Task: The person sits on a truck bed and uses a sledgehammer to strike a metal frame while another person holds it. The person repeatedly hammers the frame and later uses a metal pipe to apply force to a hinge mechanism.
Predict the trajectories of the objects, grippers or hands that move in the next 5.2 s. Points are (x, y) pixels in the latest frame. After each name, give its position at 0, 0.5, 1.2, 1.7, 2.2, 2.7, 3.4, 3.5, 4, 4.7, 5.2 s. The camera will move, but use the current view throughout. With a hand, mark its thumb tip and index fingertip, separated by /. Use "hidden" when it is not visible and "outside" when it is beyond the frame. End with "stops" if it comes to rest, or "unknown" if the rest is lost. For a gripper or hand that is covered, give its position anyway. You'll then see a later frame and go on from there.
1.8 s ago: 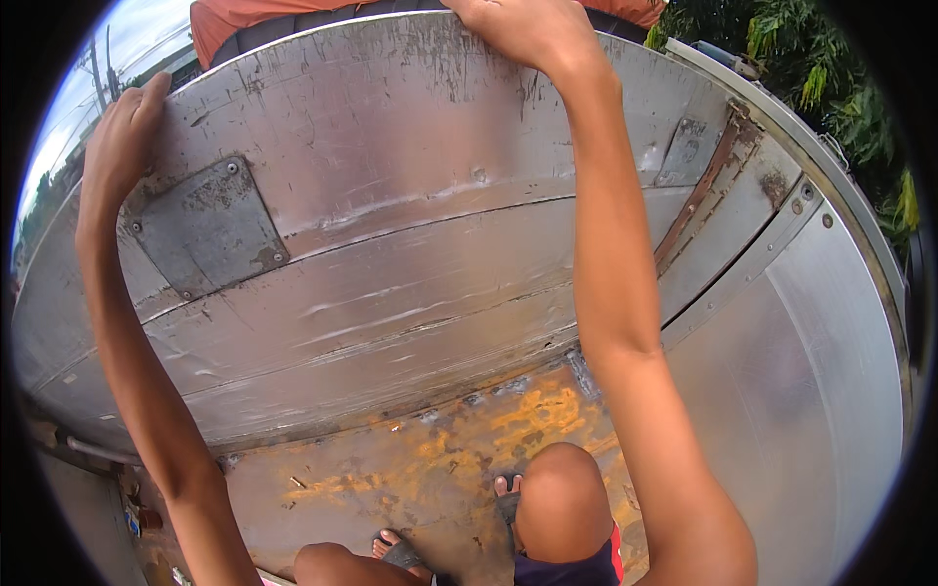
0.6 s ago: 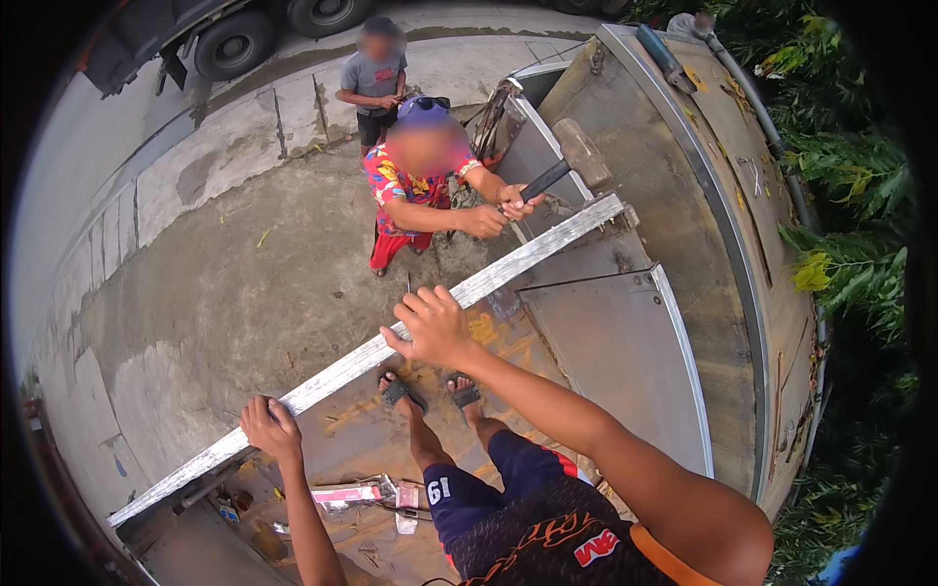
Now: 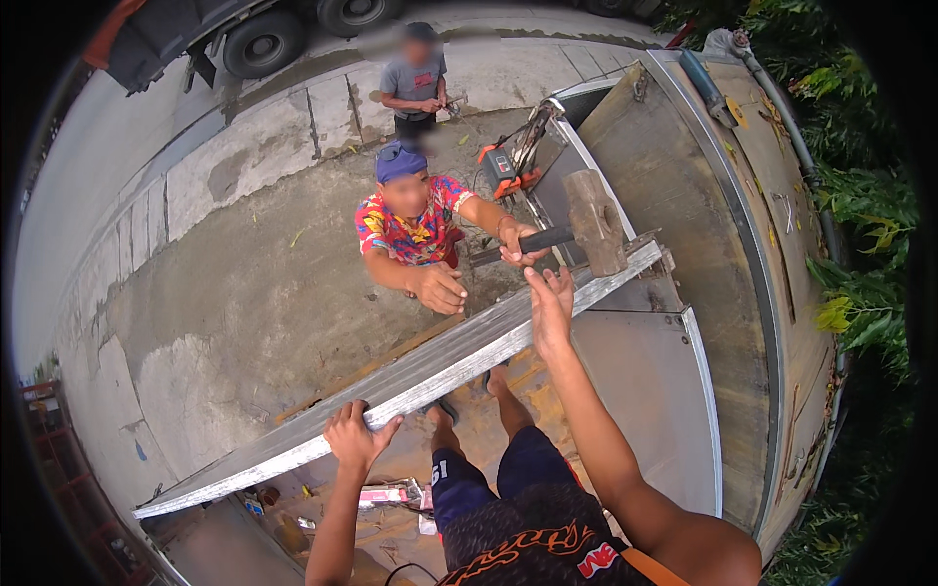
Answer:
sledgehammer with black handle: (569, 231) (569, 221) (783, 355) (593, 457) (609, 465) (650, 333) (663, 308) (670, 302) (684, 295) (686, 301) (689, 413)
long metal truck gate panel: (410, 381) (408, 393) (397, 391) (389, 389) (416, 362) (406, 365) (414, 363) (412, 362) (417, 363) (429, 360) (429, 360)
left hand: (402, 417)/(364, 412) (398, 422)/(366, 414) (405, 410)/(371, 401) (405, 406)/(373, 392) (389, 404)/(354, 378) (379, 411)/(343, 386) (379, 409)/(345, 388) (385, 405)/(349, 386) (426, 386)/(380, 384) (604, 325)/(609, 331) (613, 283)/(603, 292)
right hand: (531, 268)/(557, 262) (532, 224)/(540, 241) (652, 269)/(682, 294) (593, 451)/(593, 429) (584, 466)/(594, 458) (650, 339)/(648, 334) (656, 325)/(656, 317) (660, 320)/(658, 312) (667, 316)/(668, 300) (677, 330)/(680, 315) (684, 429)/(688, 419)

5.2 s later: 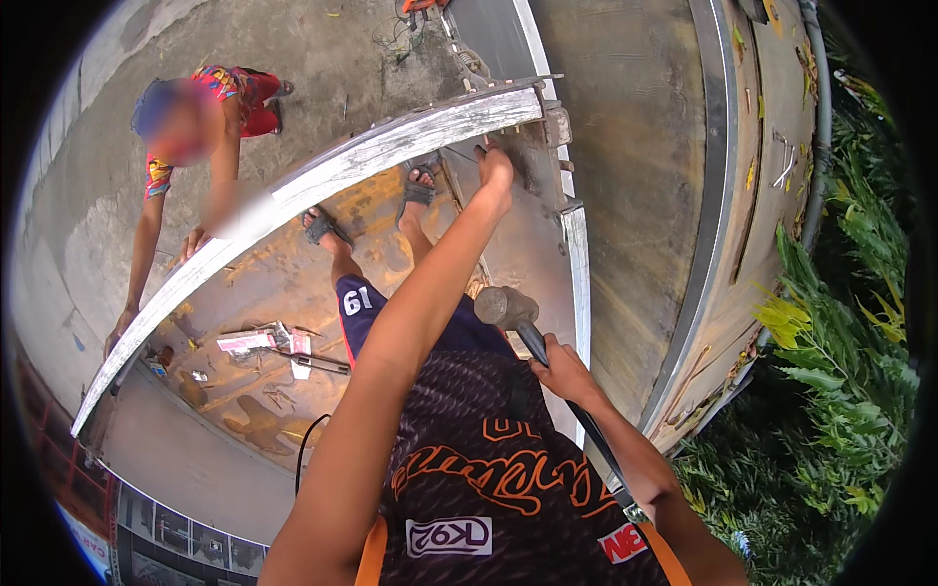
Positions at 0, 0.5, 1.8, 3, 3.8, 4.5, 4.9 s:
sledgehammer with black handle: (539, 352) (523, 352) (471, 312) (389, 364) (268, 469) (279, 406) (275, 511)
left hand: (490, 137)/(481, 143) (465, 151)/(464, 156) (430, 233)/(430, 245) (359, 311)/(358, 320) (246, 452)/(252, 460) (248, 369)/(249, 379) (262, 506)/(268, 507)
right hand: (533, 362)/(546, 349) (522, 375)/(537, 362) (508, 403)/(515, 389) (431, 423)/(443, 419) (302, 488)/(308, 485) (331, 449)/(329, 428) (302, 518)/(287, 521)

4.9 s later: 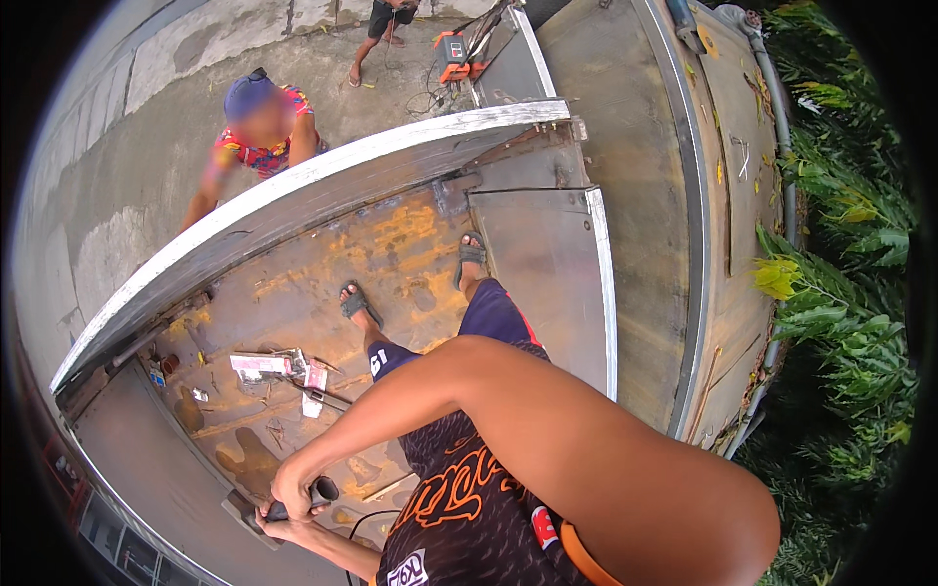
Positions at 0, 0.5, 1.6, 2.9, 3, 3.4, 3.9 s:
sledgehammer with black handle: (273, 511) (565, 223) (376, 433) (392, 334) (419, 312) (488, 269) (489, 275)
long metal truck gate panel: (300, 209) (300, 209) (300, 209) (300, 209) (300, 209) (300, 209) (322, 188)
left hand: (256, 508)/(264, 509) (593, 234)/(590, 243) (345, 427)/(354, 432) outside outside outside (436, 116)/(403, 108)
right hand: (308, 517)/(287, 521) (620, 317)/(611, 305) (413, 442)/(422, 439) (404, 368)/(412, 373) (416, 346)/(425, 351) (482, 309)/(484, 317) (486, 313)/(490, 324)

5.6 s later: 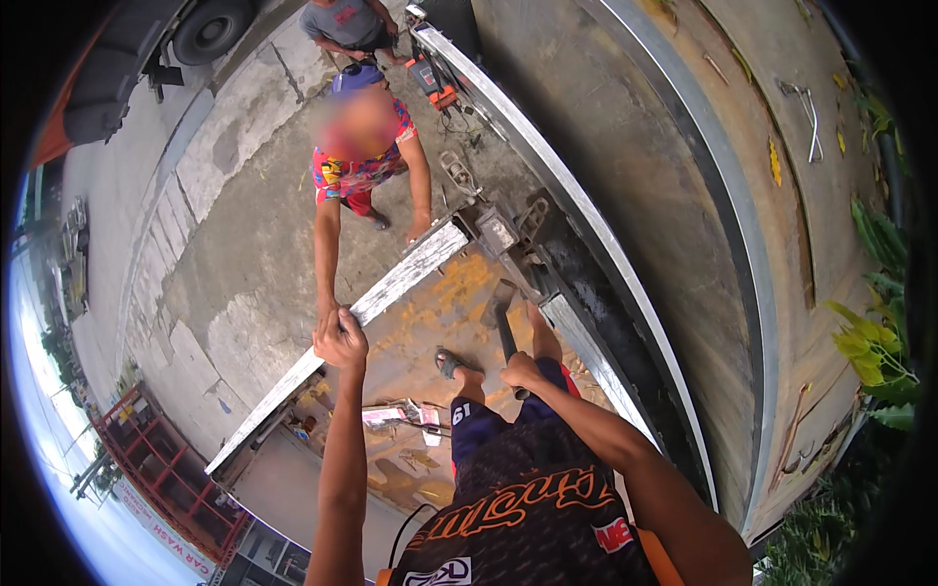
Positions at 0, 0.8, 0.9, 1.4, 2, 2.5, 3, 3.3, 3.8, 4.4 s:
sledgehammer with black handle: (506, 334) (504, 318) (504, 318) (500, 347) (420, 415) (385, 479) (475, 385) (505, 321) (487, 362) (405, 565)
left hand: (342, 306)/(342, 309) (335, 289)/(336, 295) (335, 289)/(335, 294) (345, 288)/(343, 286) (417, 380)/(419, 390) (377, 465)/(383, 468) (467, 357)/(468, 366) (519, 299)/(514, 305) (494, 334)/(491, 336) (397, 560)/(403, 562)
right hand: (502, 373)/(511, 373) (503, 360)/(511, 364) (504, 361)/(512, 364) (508, 383)/(517, 391) (430, 460)/(439, 462) (432, 495)/(436, 490) (520, 444)/(522, 436) (555, 413)/(554, 394) (497, 426)/(511, 421) (429, 559)/(427, 557)

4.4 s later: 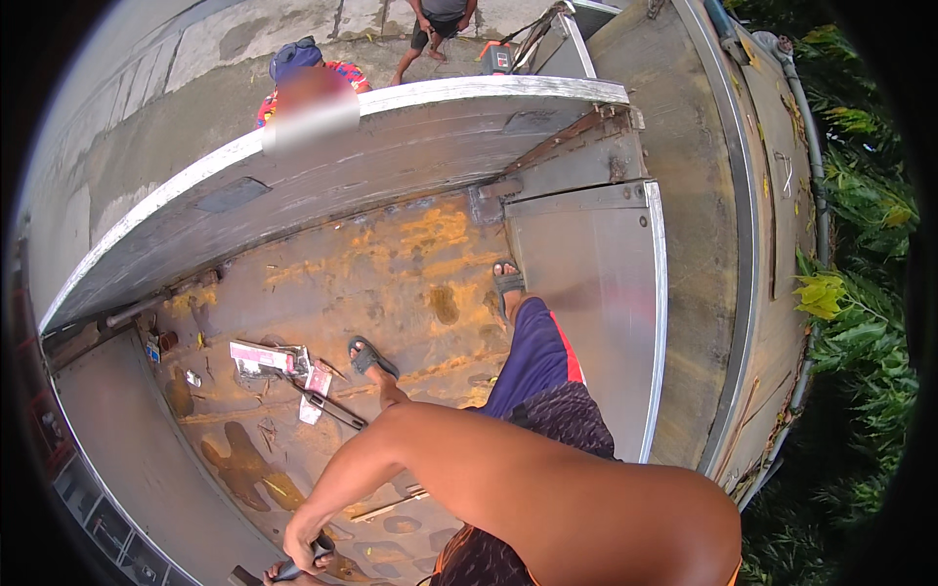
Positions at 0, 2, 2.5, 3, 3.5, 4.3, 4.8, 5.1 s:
sledgehammer with black handle: (281, 571) (440, 415) (496, 365) (503, 380) (514, 388) (490, 387) (419, 414) (387, 442)
left hand: (265, 561)/(275, 566) (434, 414)/(437, 420) (483, 373)/(484, 379) (484, 386)/(491, 392) (493, 398)/(501, 405) (473, 396)/(481, 406) (390, 415)/(399, 427) (361, 431)/(373, 440)
right hand: (327, 565)/(325, 562) (432, 476)/(438, 480) (482, 464)/(486, 467) (489, 466)/(496, 469) (507, 456)/(499, 448) (467, 437)/(463, 425) (395, 459)/(395, 457) (373, 462)/(363, 435)

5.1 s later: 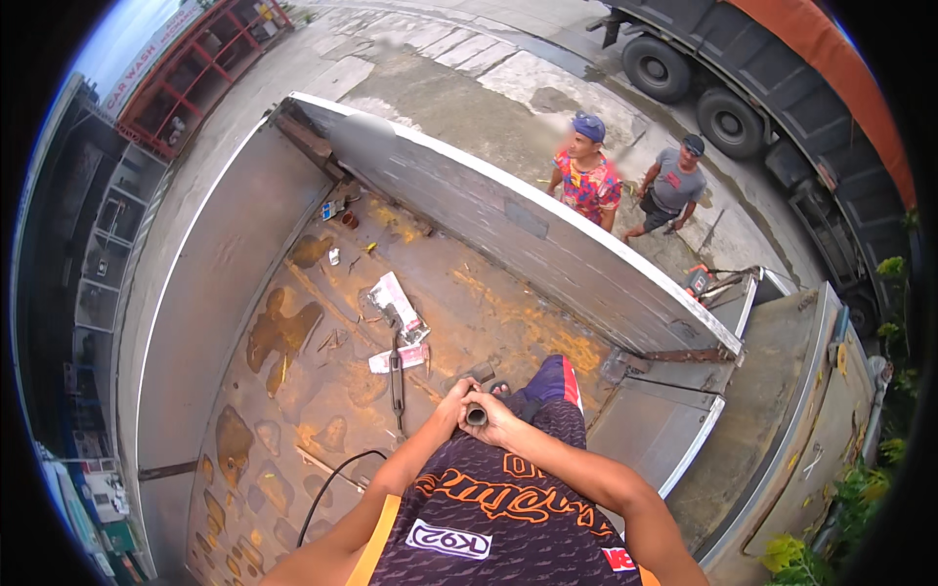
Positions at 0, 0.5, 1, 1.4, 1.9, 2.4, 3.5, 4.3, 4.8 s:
sledgehammer with black handle: (475, 401) (446, 320) (427, 248) (404, 227) (368, 189) (347, 180) (409, 272) (486, 364) (478, 299)
left hand: (466, 383)/(466, 394) (451, 317)/(442, 297) (421, 238)/(424, 234) (407, 215)/(415, 220) (384, 199)/(394, 208) (356, 200)/(362, 212) (361, 200)/(363, 207) (347, 211)/(346, 217) (367, 230)/(365, 235)
right hand: (462, 398)/(467, 385) (431, 319)/(433, 318) (415, 246)/(420, 247) (391, 218)/(396, 219) (350, 185)/(351, 188) (340, 189)/(340, 190) (395, 275)/(393, 278) (467, 371)/(480, 375) (463, 312)/(472, 312)

